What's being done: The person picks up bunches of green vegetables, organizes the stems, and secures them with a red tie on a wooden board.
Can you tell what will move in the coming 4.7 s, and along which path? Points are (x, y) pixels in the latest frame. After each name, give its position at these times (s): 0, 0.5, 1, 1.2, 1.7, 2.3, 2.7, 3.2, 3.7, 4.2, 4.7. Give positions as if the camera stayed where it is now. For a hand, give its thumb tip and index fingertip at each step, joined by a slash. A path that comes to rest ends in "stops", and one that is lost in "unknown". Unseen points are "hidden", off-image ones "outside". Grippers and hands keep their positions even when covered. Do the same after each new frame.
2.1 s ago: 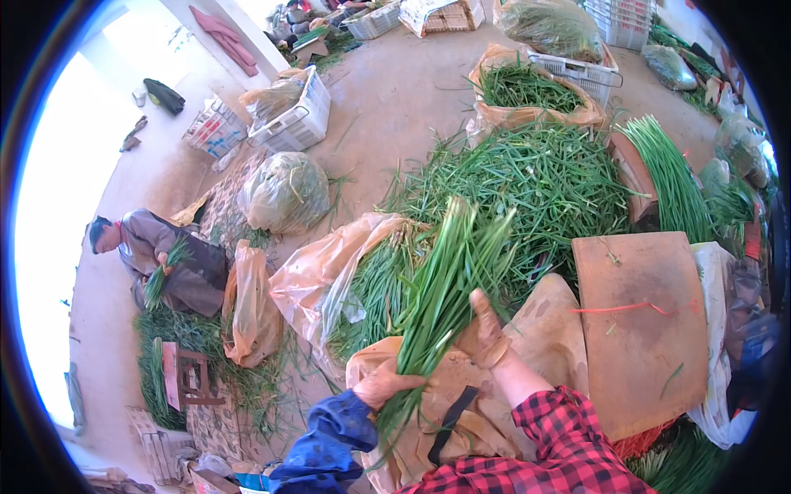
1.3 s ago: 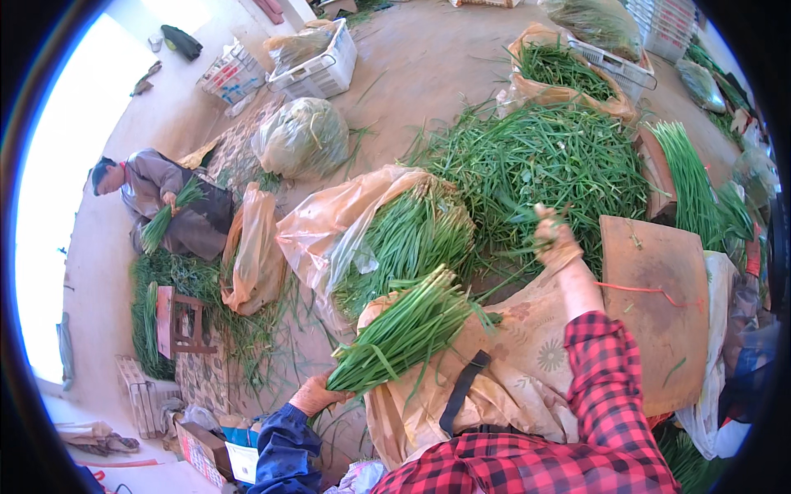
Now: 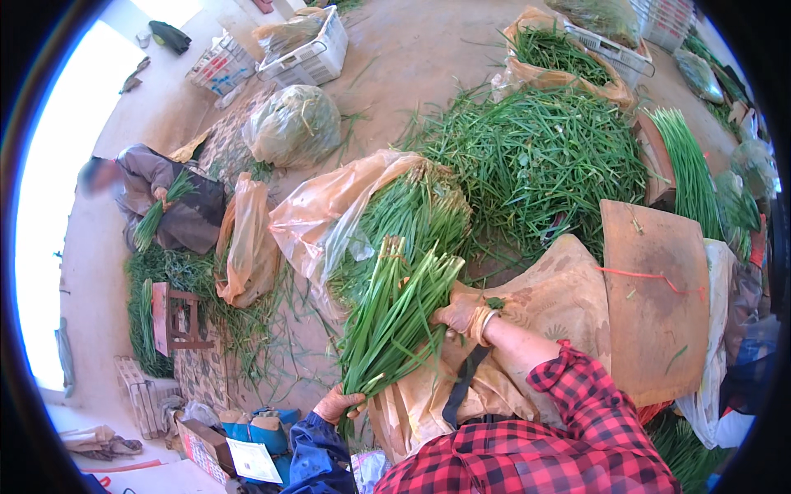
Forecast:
bunch of trimmed green chives: (391, 321) (404, 308) (403, 312) (401, 304) (401, 315) (403, 318) (407, 316) (393, 331) (389, 348) (395, 342) (394, 333)
left hand: (365, 396)/(371, 388) (372, 387)/(379, 381) (381, 386)/(390, 386) (378, 387)/(386, 383) (373, 392)/(378, 386) (364, 392)/(366, 389) (369, 385)/(369, 378) (333, 382)/(332, 351) (328, 382)/(336, 345) (344, 387)/(336, 342) (343, 394)/(339, 380)
right hand: (427, 308)/(434, 303) (487, 224)/(496, 228) (493, 271)/(482, 275) (382, 356)/(404, 372) (459, 251)/(463, 261) (472, 254)/(473, 253) (434, 275)/(432, 268) (503, 211)/(496, 221) (426, 326)/(425, 312) (445, 260)/(444, 259) (510, 130)/(506, 138)

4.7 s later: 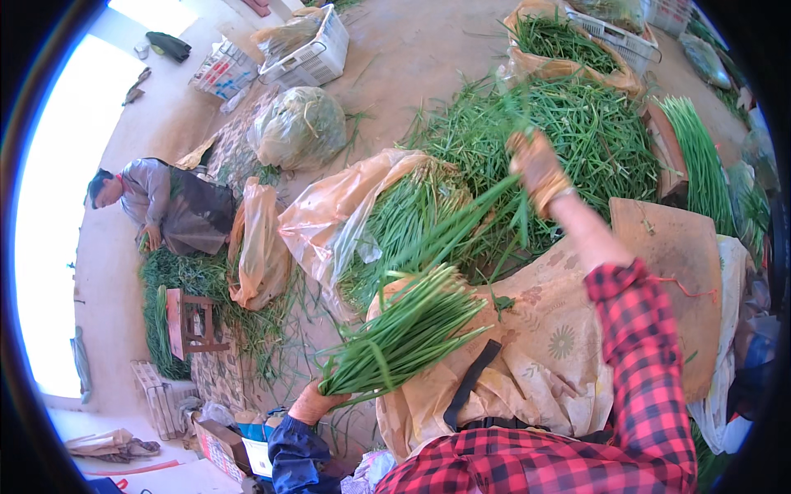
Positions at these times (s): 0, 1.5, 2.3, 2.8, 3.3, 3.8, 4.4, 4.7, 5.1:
bunch of trimmed green chives: (402, 336) (468, 359) (445, 372) (458, 366) (434, 360) (439, 362) (434, 362) (443, 363) (451, 365)
left hand: (351, 397)/(348, 383) (448, 359)/(469, 349) (431, 388)/(455, 370) (448, 410)/(475, 378) (404, 404)/(454, 373) (419, 389)/(455, 365) (410, 382)/(449, 361) (425, 387)/(461, 365) (448, 402)/(465, 375)
right hand: (511, 130)/(508, 138) (530, 220)/(491, 217) (457, 381)/(435, 376) (491, 248)/(475, 254) (584, 142)/(600, 103) (475, 259)/(474, 231) (479, 319)/(467, 314) (613, 164)/(611, 135) (450, 314)/(436, 305)

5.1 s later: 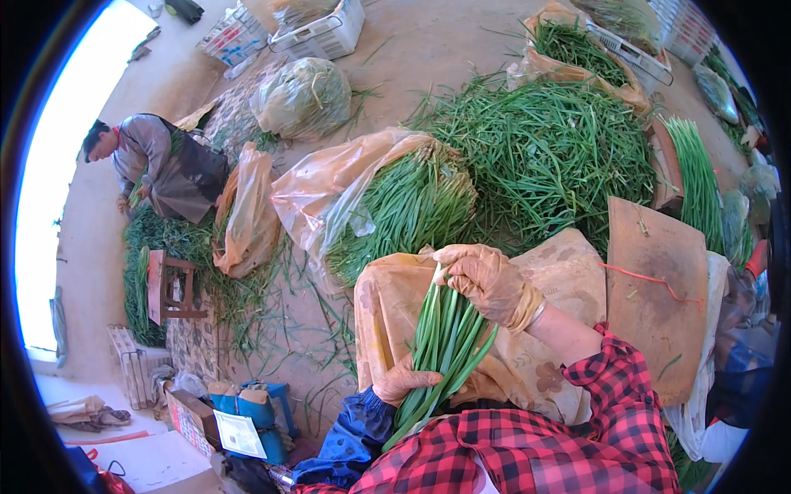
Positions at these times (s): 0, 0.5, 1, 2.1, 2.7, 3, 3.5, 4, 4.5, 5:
bunch of trimmed green chives: (445, 340) (448, 334) (508, 273) (489, 249) (448, 247) (438, 244) (416, 241) (423, 241) (414, 272) (390, 267)
left hand: (439, 379)/(456, 353) (427, 355)/(448, 341) (432, 309)/(432, 278) (455, 291)/(477, 305) (452, 320)/(471, 306) (444, 330)/(463, 313) (436, 284)/(452, 276) (429, 343)/(424, 332) (346, 336)/(340, 311) (355, 368)/(355, 362)
right hand: (448, 286)/(434, 275) (507, 283)/(468, 253) (603, 127)/(567, 115) (446, 365)/(432, 345) (457, 388)/(429, 385) (476, 243)/(473, 262) (501, 354)/(493, 338) (451, 265)/(449, 257) (604, 169)/(594, 165) (521, 202)/(505, 194)

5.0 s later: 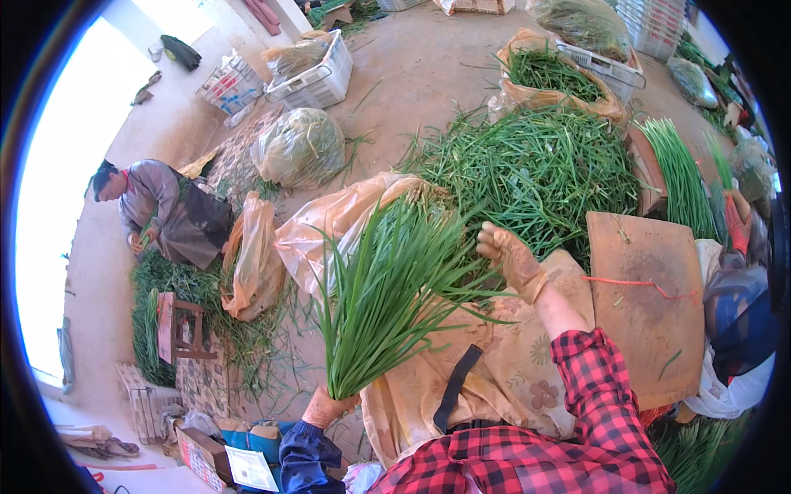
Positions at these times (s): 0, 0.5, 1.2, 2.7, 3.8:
bunch of trimmed green chives: (386, 303) (393, 311) (389, 306) (390, 274) (435, 330)
left hand: (359, 398)/(358, 393) (368, 404)/(365, 393) (379, 401)/(377, 392) (406, 329)/(414, 331) (360, 353)/(365, 329)
right hand: (501, 230)/(487, 225) (517, 213)/(513, 218) (491, 226)/(479, 230) (450, 302)/(446, 304) (377, 402)/(323, 352)

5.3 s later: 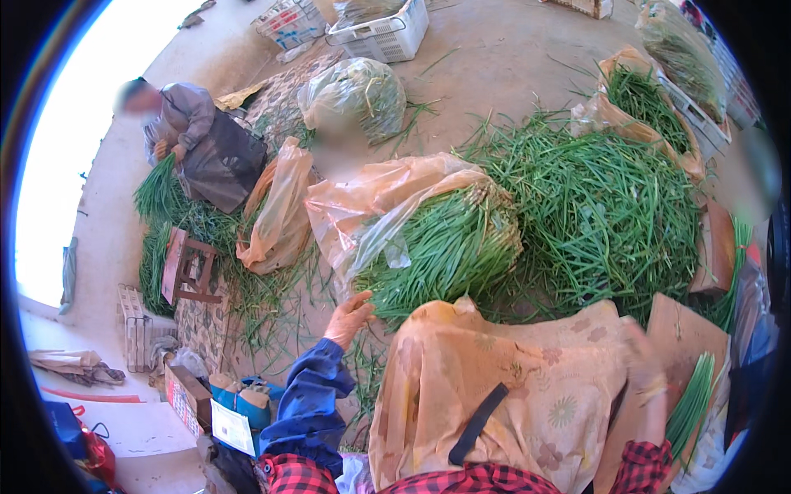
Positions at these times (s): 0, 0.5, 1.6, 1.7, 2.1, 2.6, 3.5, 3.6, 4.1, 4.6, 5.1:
bunch of chives with muddy stems: hidden (460, 217) (406, 232) (408, 231) (366, 234) (412, 218) (505, 353) (497, 357) (506, 350) (535, 306) (530, 262)
left hand: (370, 305)/(370, 295) (495, 222)/(467, 184) (399, 238)/(369, 215) (403, 242)/(371, 220) (324, 259)/(309, 239) (369, 136)/(354, 68) (522, 303)/(520, 316) (521, 315)/(515, 324) (514, 316)/(493, 321) (536, 322)/(505, 273) (480, 340)/(479, 308)
right hand: (623, 350)/(627, 324) (515, 339)/(514, 321) (466, 267)/(484, 216) (447, 256)/(461, 202) (346, 271)/(351, 199) (411, 223)/(398, 188) (565, 310)/(534, 291) (554, 312)/(529, 303) (538, 313)/(514, 321) (537, 299)/(521, 293) (525, 294)/(506, 278)

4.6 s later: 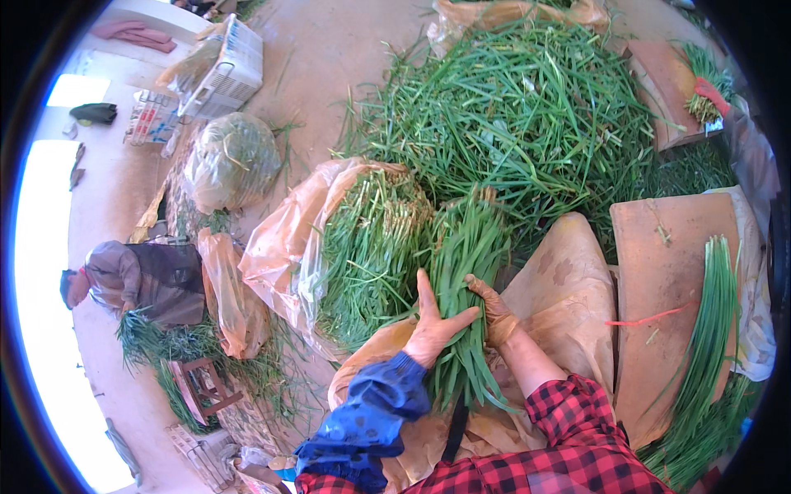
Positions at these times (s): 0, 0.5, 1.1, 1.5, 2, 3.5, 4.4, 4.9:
bunch of chives with muddy stems: (467, 287) (407, 275) (378, 399) (356, 387) (348, 383) (363, 367) stops
left hand: (473, 309)/(416, 271) (405, 374)/(392, 338) (357, 474)/(354, 458) (351, 467)/(357, 452) (350, 466)/(362, 451) (352, 454)/(367, 441) (352, 455)/(364, 442) (359, 455)/(370, 440)
right hand: (467, 278)/(449, 277) (413, 321)/(392, 304) (456, 283)/(455, 284) (613, 56)/(581, 45) (368, 391)/(385, 364) (521, 92)/(511, 62) (395, 361)/(373, 301) (473, 219)/(474, 222)

